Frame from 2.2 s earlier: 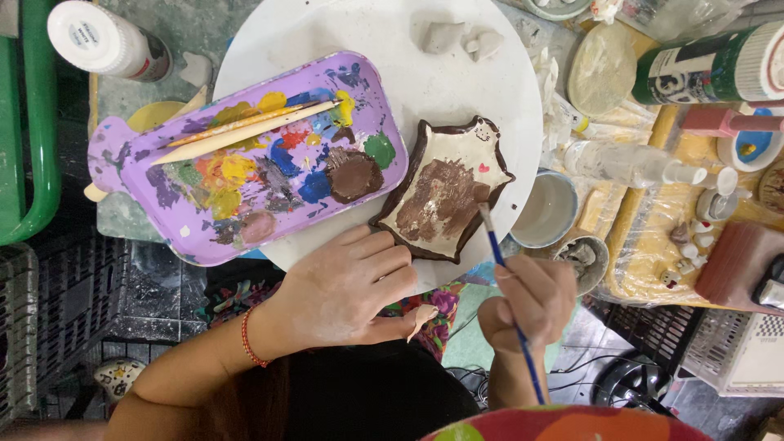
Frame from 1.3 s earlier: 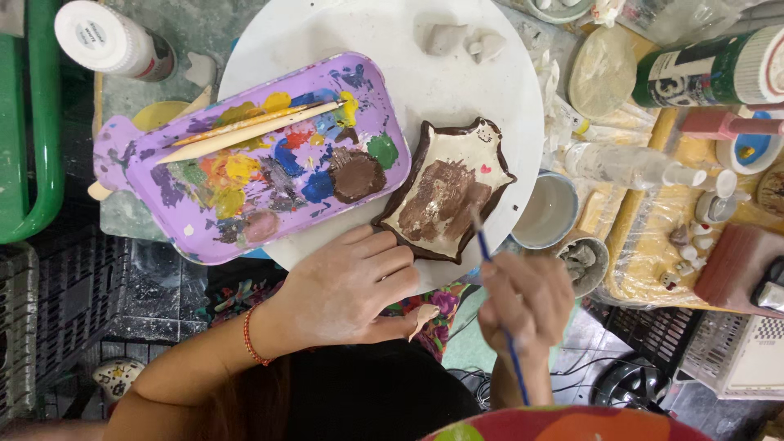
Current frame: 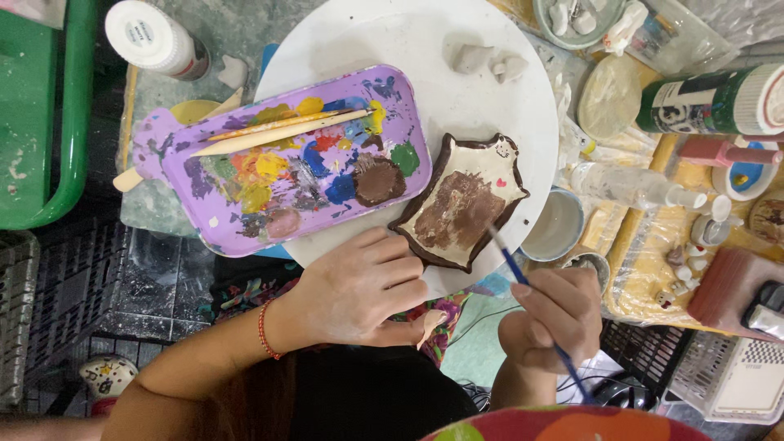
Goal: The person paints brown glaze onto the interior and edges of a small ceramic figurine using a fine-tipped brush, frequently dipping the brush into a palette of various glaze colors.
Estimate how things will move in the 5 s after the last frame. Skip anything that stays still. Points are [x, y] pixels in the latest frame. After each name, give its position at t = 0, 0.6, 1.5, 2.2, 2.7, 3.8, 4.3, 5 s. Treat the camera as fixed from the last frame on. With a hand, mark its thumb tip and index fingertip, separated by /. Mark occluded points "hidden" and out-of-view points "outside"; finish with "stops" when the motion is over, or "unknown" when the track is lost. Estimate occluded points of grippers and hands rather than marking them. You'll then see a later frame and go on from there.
blue-handled paintbrush: [541, 318] [562, 258] [662, 307] [662, 289] [445, 250] [517, 217] [491, 299] [468, 301]
left hand: [431, 329]/[407, 300] [416, 285]/[387, 272] [411, 276]/[377, 285] [404, 265]/[367, 278] [414, 291]/[384, 271] [414, 289]/[383, 275] [412, 293]/[373, 280] [414, 287]/[376, 280]
right hand: [529, 325]/[521, 290] [557, 255]/[566, 243] [720, 334]/[704, 301] [674, 283]/[667, 275] [420, 225]/[439, 222] [485, 209]/[489, 198] [484, 288]/[489, 275] [447, 285]/[466, 272]

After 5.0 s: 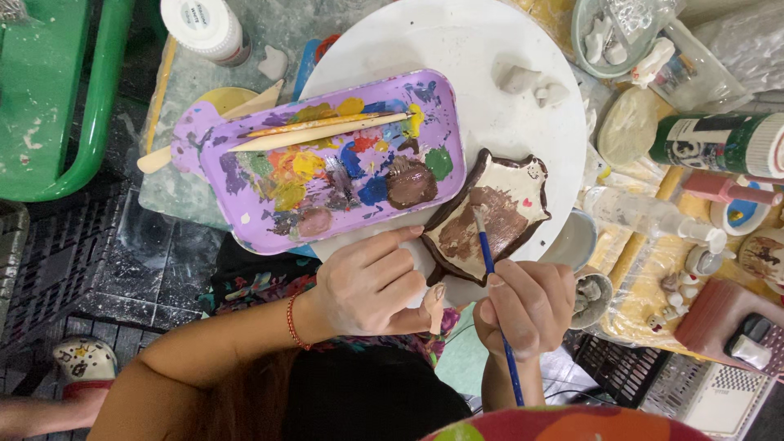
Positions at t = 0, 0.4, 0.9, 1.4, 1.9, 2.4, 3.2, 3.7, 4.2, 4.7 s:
blue-handled paintbrush: [501, 314] [505, 311] [502, 320] [589, 248] [622, 250] [616, 240] [591, 200] [596, 205] [595, 194] [620, 189]
right hand: [481, 296]/[499, 284] [485, 303]/[506, 287] [506, 322]/[508, 312] [590, 245]/[566, 244] [614, 241]/[594, 235] [621, 233]/[602, 226] [580, 197]/[553, 208] [584, 200]/[557, 212] [581, 194]/[558, 204] [625, 184]/[592, 192]

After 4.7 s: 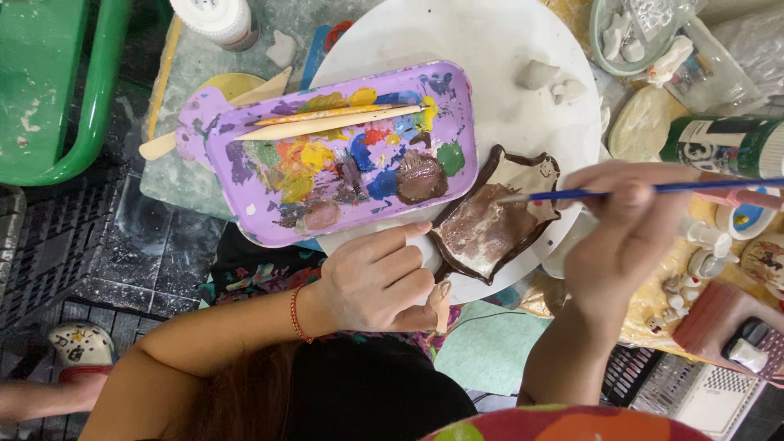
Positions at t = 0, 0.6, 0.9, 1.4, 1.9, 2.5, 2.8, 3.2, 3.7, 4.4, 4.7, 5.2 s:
blue-handled paintbrush: [639, 190] [650, 187] [648, 177] [636, 209] [634, 292] [612, 340] [572, 346] [518, 337] [516, 340] [527, 345] [525, 338] [514, 339]
left hand: [447, 298]/[415, 283] [444, 287]/[409, 284] [442, 289]/[411, 282] [442, 290]/[413, 281] [437, 285]/[411, 280] [435, 284]/[411, 281] [438, 283]/[409, 280] [443, 278]/[411, 280] [442, 277]/[410, 283] [441, 283]/[409, 281] [440, 281]/[408, 280] [444, 273]/[408, 281]
right hand: [646, 184]/[608, 191] [664, 171]/[629, 183] [656, 164]/[629, 170] [644, 200]/[615, 201] [653, 290]/[622, 273] [607, 326]/[593, 300] [586, 345]/[580, 326] [526, 345]/[524, 323] [524, 359]/[528, 333] [551, 363]/[542, 341] [543, 357]/[541, 332] [527, 352]/[521, 328]

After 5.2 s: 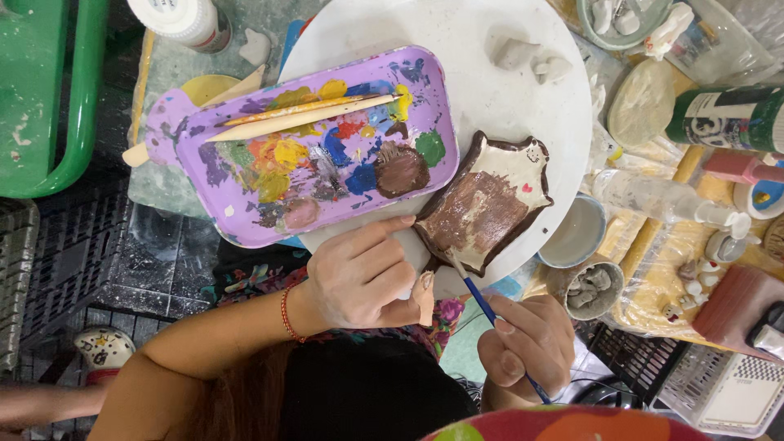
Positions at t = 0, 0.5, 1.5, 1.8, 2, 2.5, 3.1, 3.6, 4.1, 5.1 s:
blue-handled paintbrush: [507, 336] [517, 334] [569, 312] [579, 336] [594, 320] [607, 302] [622, 307] [544, 309] [540, 328] [551, 199]
left hand: [430, 271]/[393, 281] [423, 280]/[397, 274] [416, 266]/[392, 274] [416, 266]/[392, 274] [412, 267]/[389, 275] [413, 265]/[389, 275] [411, 267]/[387, 278] [410, 267]/[389, 274] [410, 267]/[395, 269] [433, 289]/[401, 282]
right hand: [520, 349]/[515, 324] [532, 348]/[533, 325] [585, 313]/[569, 291] [606, 330]/[587, 313] [608, 313]/[591, 307] [604, 290]/[601, 283] [624, 295]/[603, 278] [553, 316]/[552, 292] [534, 332]/[536, 300] [512, 180]/[529, 180]

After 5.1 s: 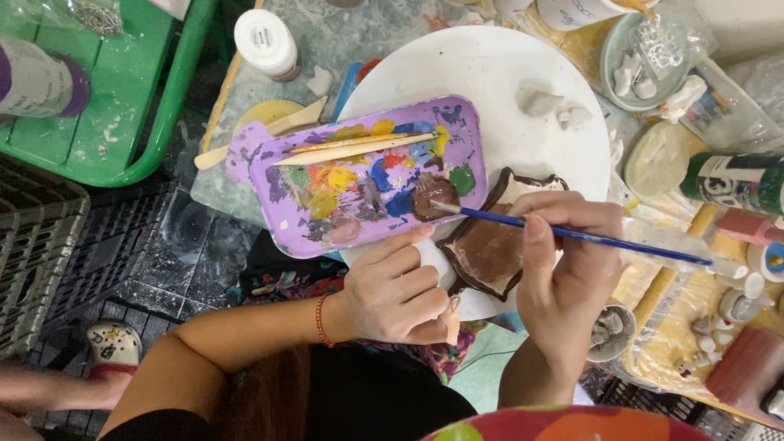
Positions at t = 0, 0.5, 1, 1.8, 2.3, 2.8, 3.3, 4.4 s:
blue-handled paintbrush: [570, 234] [576, 246] [609, 337] [551, 330] [657, 373] [650, 360] [564, 354] [592, 323]
left hand: [455, 309]/[426, 299] [450, 294]/[422, 300] [448, 302]/[424, 301] [447, 300]/[422, 299] [439, 292]/[414, 300] [436, 291]/[411, 299] [440, 294]/[415, 298] [445, 294]/[413, 301]
right hand: [536, 215]/[551, 216] [527, 213]/[545, 211] [666, 368]/[656, 339] [545, 338]/[557, 315] [667, 362]/[652, 351] [669, 359]/[646, 343] [560, 360]/[557, 326] [605, 323]/[581, 303]

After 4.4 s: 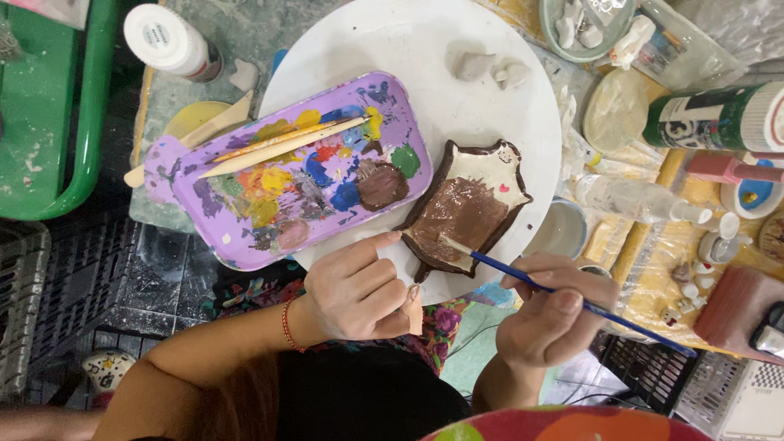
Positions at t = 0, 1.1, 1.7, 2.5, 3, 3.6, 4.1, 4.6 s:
blue-handled paintbrush: [566, 296] [554, 294] [563, 323] [589, 343] [596, 306] [618, 304] [555, 335] [574, 347]
left hand: [414, 284]/[380, 296] [421, 293]/[392, 289] [423, 292]/[395, 286] [417, 287]/[391, 289] stops
right hand: [578, 297]/[556, 276] [554, 293]/[542, 272] [552, 316]/[555, 291] [588, 331]/[579, 313] [610, 293]/[587, 288] [627, 285]/[608, 283] [555, 334]/[542, 302] [590, 340]/[575, 318]

